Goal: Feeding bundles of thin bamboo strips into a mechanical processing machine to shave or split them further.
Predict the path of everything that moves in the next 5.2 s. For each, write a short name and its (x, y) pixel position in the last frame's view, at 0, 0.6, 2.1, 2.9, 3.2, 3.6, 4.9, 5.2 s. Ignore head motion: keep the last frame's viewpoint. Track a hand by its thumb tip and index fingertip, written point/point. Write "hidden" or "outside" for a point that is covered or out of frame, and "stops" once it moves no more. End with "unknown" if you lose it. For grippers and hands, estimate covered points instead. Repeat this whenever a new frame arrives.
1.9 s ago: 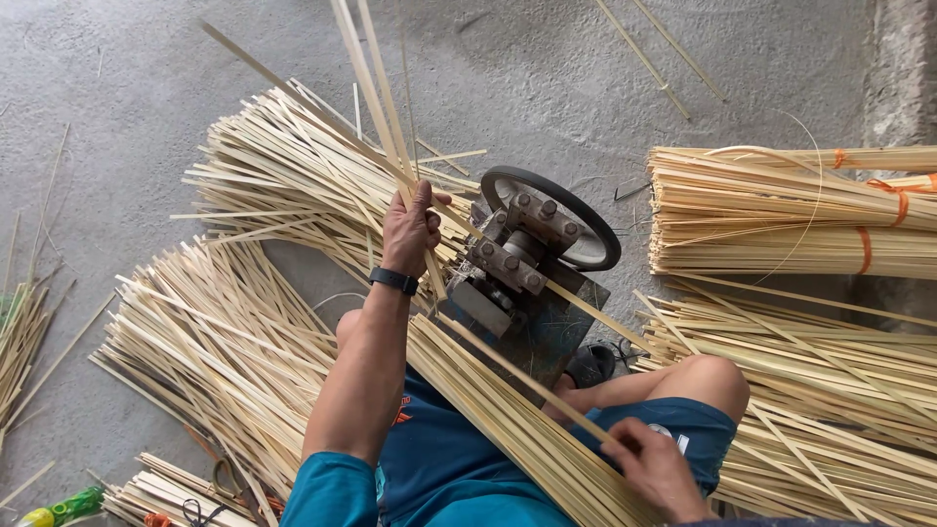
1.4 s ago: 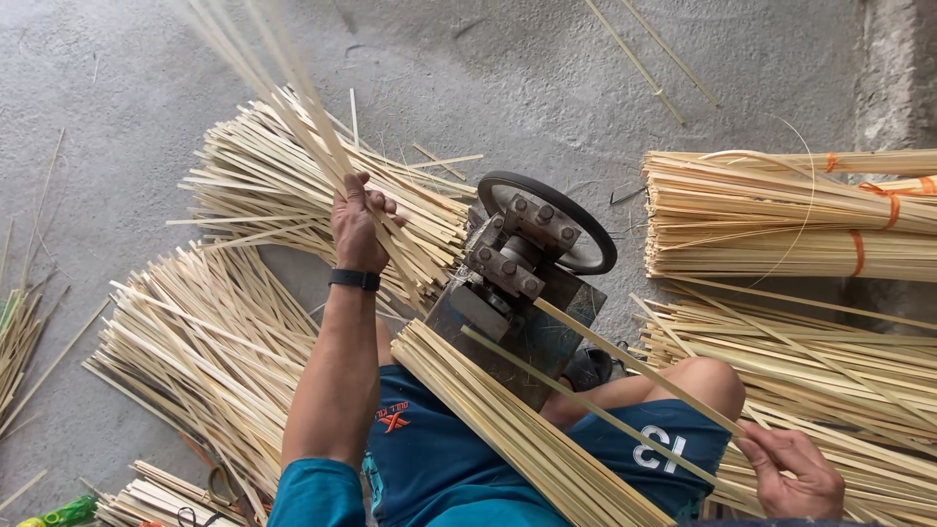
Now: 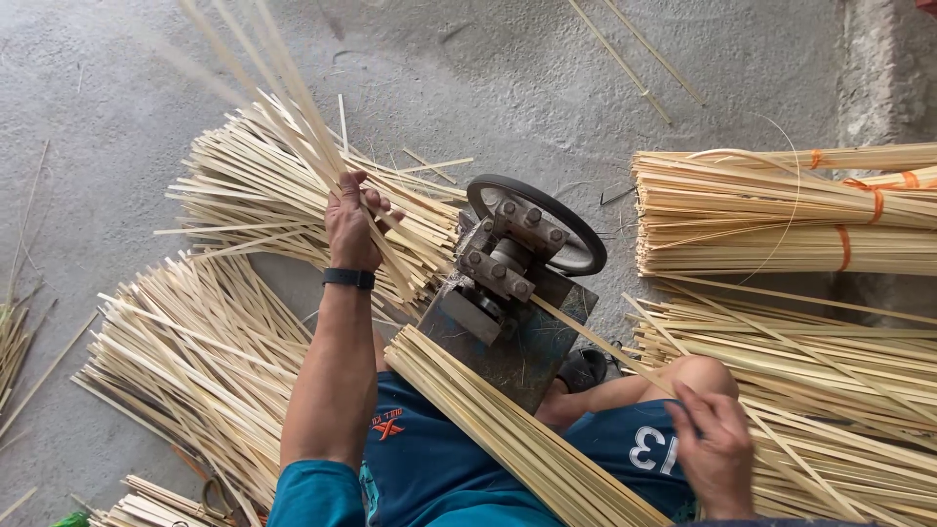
handful of shaved bamboo strips: (315, 139) (393, 161) (378, 171) (378, 171) (386, 165) (364, 161) (314, 152) (360, 158)
thin bamboo strip: hidden hidden (605, 404) (659, 374) hidden hidden hidden hidden
thin bamboo strip: hidden hidden hidden hidden (618, 405) (648, 368) hidden hidden
left hand: (350, 174)/(368, 176) (419, 194)/(425, 200) (406, 192)/(408, 191) (420, 203)/(422, 206) (417, 197)/(422, 206) (395, 188)/(404, 199) (354, 177)/(366, 183) (400, 196)/(403, 200)
right hand: (667, 409)/(677, 384) (635, 442)/(632, 438) (591, 406)/(592, 392) (619, 393)/(623, 364) (620, 419)/(627, 401) (731, 423)/(732, 406) (678, 401)/(682, 392) (600, 416)/(601, 404)

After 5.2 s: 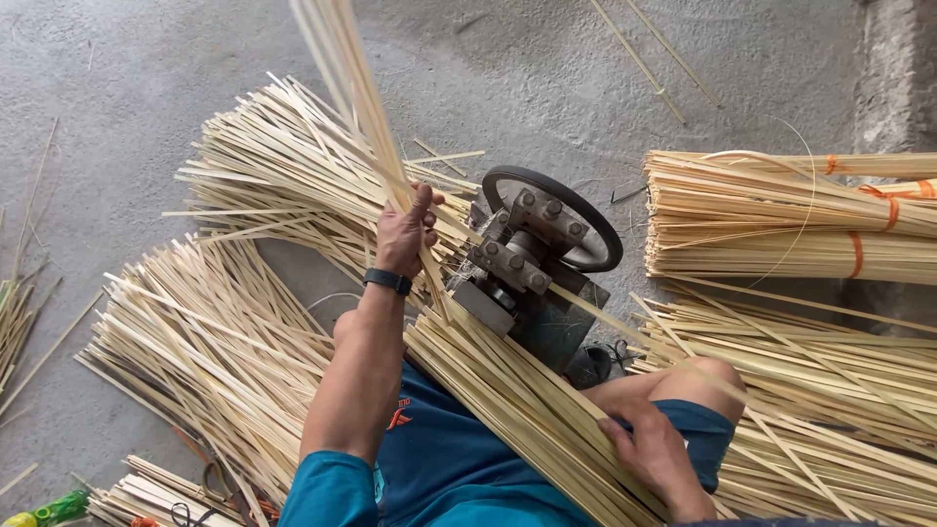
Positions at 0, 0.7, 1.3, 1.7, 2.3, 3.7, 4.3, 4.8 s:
handful of shaved bamboo strips: (381, 146) (362, 140) (396, 150) (410, 152) (349, 136) (360, 147) (401, 148) (372, 147)
thin bamboo strip: hidden (634, 406) (661, 368) hidden hidden hidden hidden hidden
thin bamboo strip: hidden hidden hidden (631, 402) (662, 368) hidden hidden hidden
thin bamboo strip: hidden hidden hidden hidden hidden (616, 432) (602, 423) (657, 376)
left hand: (419, 186)/(421, 191) (397, 172)/(402, 179) (439, 203)/(433, 197) (441, 192)/(442, 191) (393, 174)/(394, 185) (399, 188)/(403, 194) (443, 196)/(439, 192) (409, 180)/(415, 183)
right hand: (611, 416)/(613, 405) (690, 448)/(690, 438) (643, 408)/(652, 389) (698, 441)/(699, 431) (647, 399)/(651, 379) (754, 454)/(753, 451) (618, 442)/(623, 424) (735, 432)/(738, 413)

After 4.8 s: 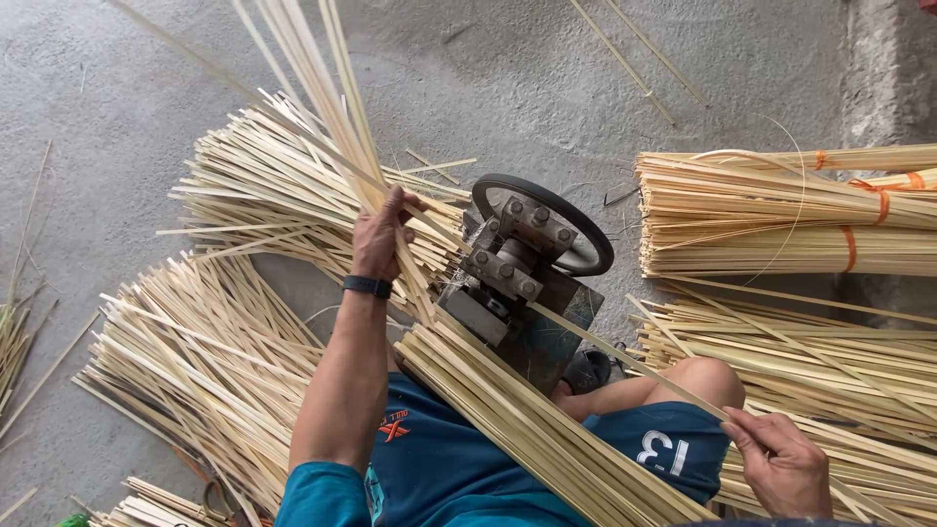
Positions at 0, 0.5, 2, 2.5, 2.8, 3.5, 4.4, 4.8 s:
handful of shaved bamboo strips: (356, 158) (342, 152) (384, 156) (389, 158) (361, 156) (354, 164) (379, 163) (386, 170)
thin bamboo strip: hidden hidden hidden hidden hidden (610, 414) (658, 361) hidden
left hand: (394, 189)/(400, 191) (386, 195)/(391, 202) (426, 203)/(422, 198) (426, 196)/(428, 196) (402, 195)/(409, 202) (383, 188)/(395, 191) (430, 206)/(422, 198) (429, 200)/(432, 199)
right hand: (729, 428)/(732, 408) (654, 406)/(664, 377) (609, 424)/(616, 403) (601, 460)/(601, 433) (616, 438)/(621, 413) (652, 434)/(656, 431) (660, 408)/(670, 390) (663, 433)/(663, 425)

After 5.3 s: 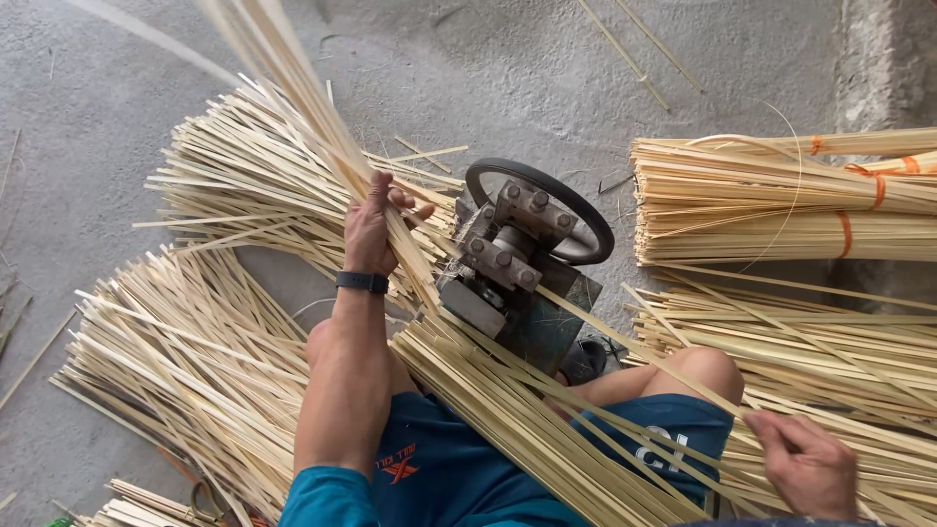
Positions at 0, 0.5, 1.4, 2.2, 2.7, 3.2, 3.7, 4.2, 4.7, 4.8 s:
handful of shaved bamboo strips: (338, 146) (382, 157) (336, 147) (325, 146) (372, 155) (316, 144) (373, 152) (357, 150) (341, 144) (349, 147)
thin bamboo strip: hidden hidden (592, 407) (665, 369) hidden hidden hidden hidden hidden hidden
thin bamboo strip: hidden hidden hidden hidden (597, 397) (666, 374) hidden hidden hidden hidden
thin bamboo strip: hidden hidden hidden hidden hidden hidden hidden (604, 396) (661, 362) (661, 364)
left hand: (377, 175)/(392, 179) (418, 185)/(420, 184) (381, 174)/(384, 176) (371, 172)/(377, 184) (410, 179)/(411, 178) (360, 170)/(370, 182) (410, 177)/(414, 181) (393, 176)/(399, 183) (388, 176)/(390, 176) (403, 181)/(399, 173)
right hand: (751, 418)/(757, 421) (629, 426)/(633, 423) (629, 420)/(632, 402) (688, 406)/(693, 383) (655, 439)/(654, 429) (700, 405)/(705, 391) (606, 460)/(604, 454) (668, 437)/(667, 426) (736, 418)/(738, 408) (738, 414)/(743, 405)

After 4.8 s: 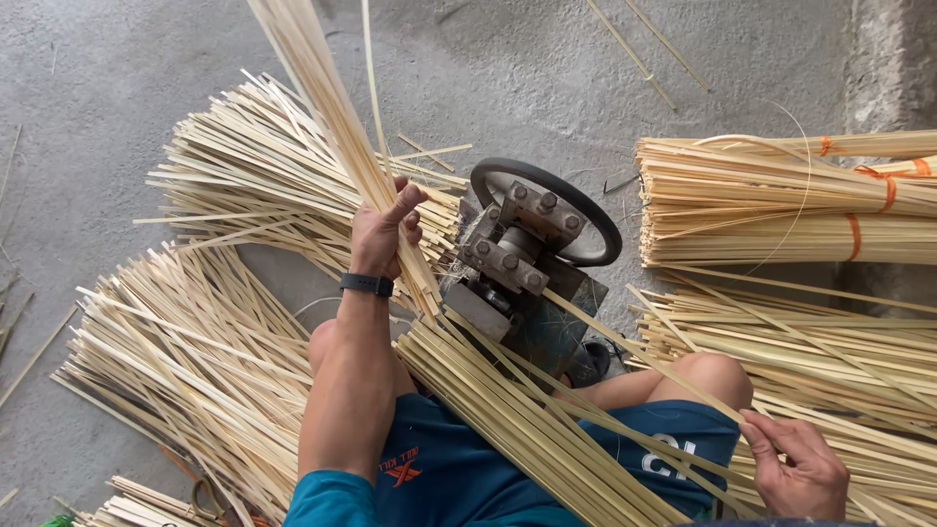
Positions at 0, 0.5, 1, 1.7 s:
handful of shaved bamboo strips: (351, 149) (377, 154) (375, 149) (344, 144)
left hand: (406, 184)/(402, 175) (428, 189)/(418, 179) (416, 180)/(419, 181) (402, 179)/(396, 176)
right hand: (745, 423)/(750, 414) (661, 418)/(667, 400) (729, 449)/(728, 447) (644, 420)/(654, 399)

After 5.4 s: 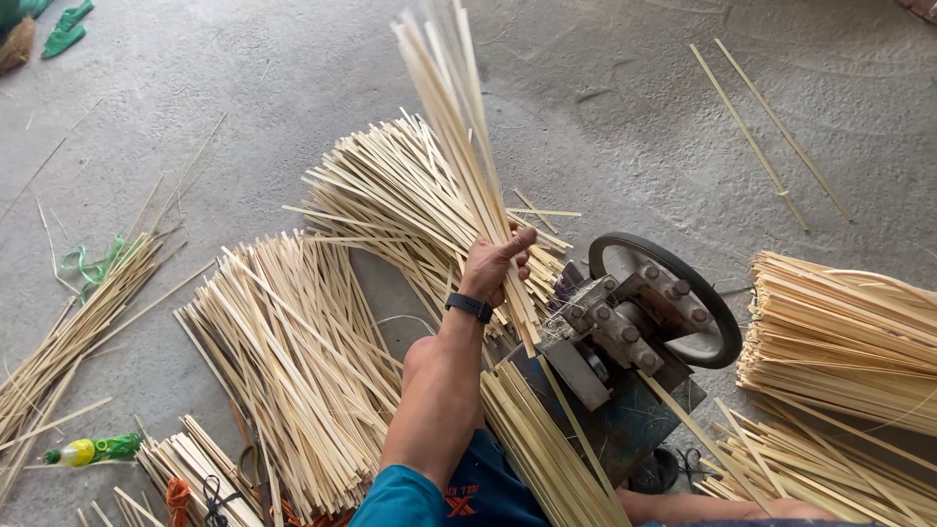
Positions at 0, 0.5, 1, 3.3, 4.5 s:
handful of shaved bamboo strips: (471, 183) (503, 177) (502, 194) (472, 175) (490, 179)
left hand: (526, 227)/(518, 225) (543, 233)/(540, 229) (535, 235)/(535, 234) (515, 220)/(517, 223) (519, 221)/(521, 226)

